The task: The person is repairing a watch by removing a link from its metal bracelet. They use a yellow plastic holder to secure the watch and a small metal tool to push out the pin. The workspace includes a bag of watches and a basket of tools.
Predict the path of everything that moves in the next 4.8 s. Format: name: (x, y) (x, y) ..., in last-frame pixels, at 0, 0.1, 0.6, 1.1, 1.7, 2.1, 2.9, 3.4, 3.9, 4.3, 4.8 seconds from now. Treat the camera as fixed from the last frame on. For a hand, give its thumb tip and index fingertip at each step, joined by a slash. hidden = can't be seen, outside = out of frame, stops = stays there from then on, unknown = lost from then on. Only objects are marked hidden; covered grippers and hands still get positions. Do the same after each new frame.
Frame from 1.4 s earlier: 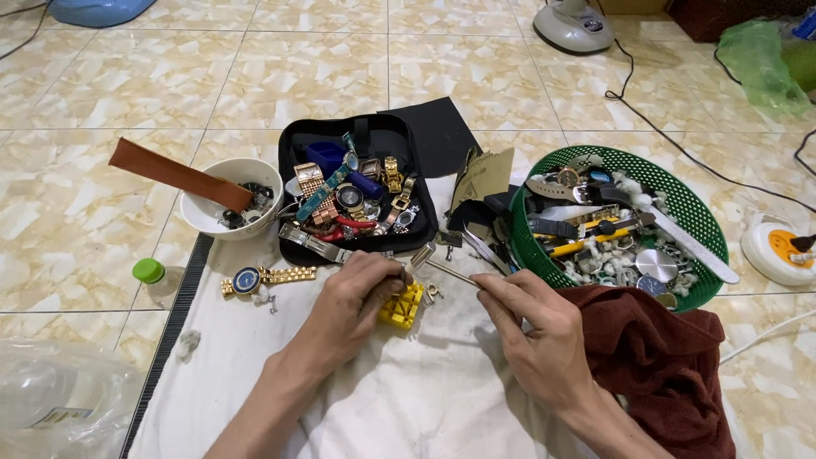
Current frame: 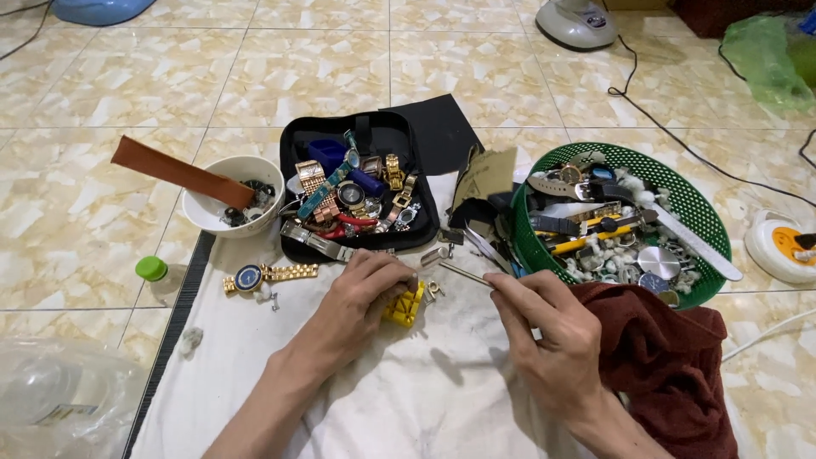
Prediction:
small metal hammer: (459, 270) (457, 274) (452, 281) (458, 280) (466, 275) (473, 266) (471, 267) (483, 252) (459, 278) (476, 265) (452, 271)
right hand: (496, 295)/(493, 270) (492, 304)/(487, 280) (491, 308)/(488, 285) (490, 314)/(489, 285) (496, 313)/(489, 286) (502, 299)/(502, 273) (503, 302)/(497, 274) (516, 283)/(511, 259) (491, 312)/(481, 288) (505, 296)/(505, 266) (490, 296)/(483, 274)

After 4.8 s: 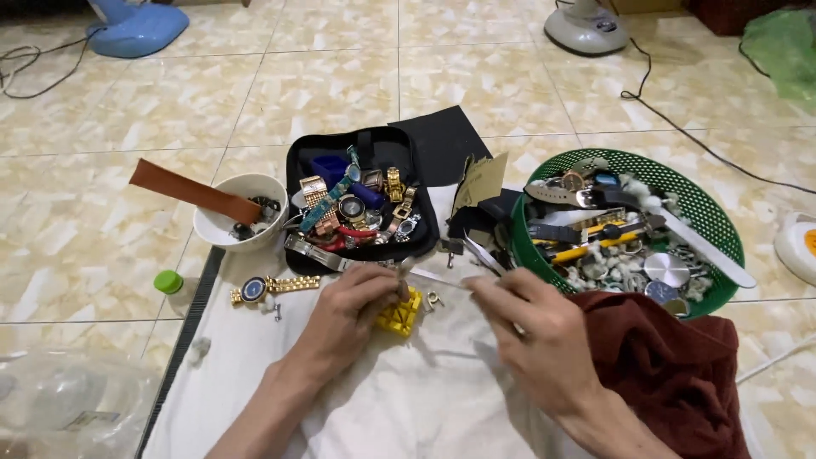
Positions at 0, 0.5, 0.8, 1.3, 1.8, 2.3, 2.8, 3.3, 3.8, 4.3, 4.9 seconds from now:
small metal hammer: (440, 279) (439, 284) (478, 249) (469, 262) (441, 283) (457, 267) (479, 253) (475, 259) (462, 266) (442, 282) (448, 283)
right hand: (478, 305)/(471, 282) (481, 304)/(468, 286) (513, 275)/(509, 256) (502, 299)/(496, 273) (478, 307)/(465, 288) (490, 298)/(478, 272) (513, 280)/(511, 254) (505, 295)/(502, 265) (500, 297)/(486, 276) (483, 301)/(468, 285) (475, 299)/(469, 282)

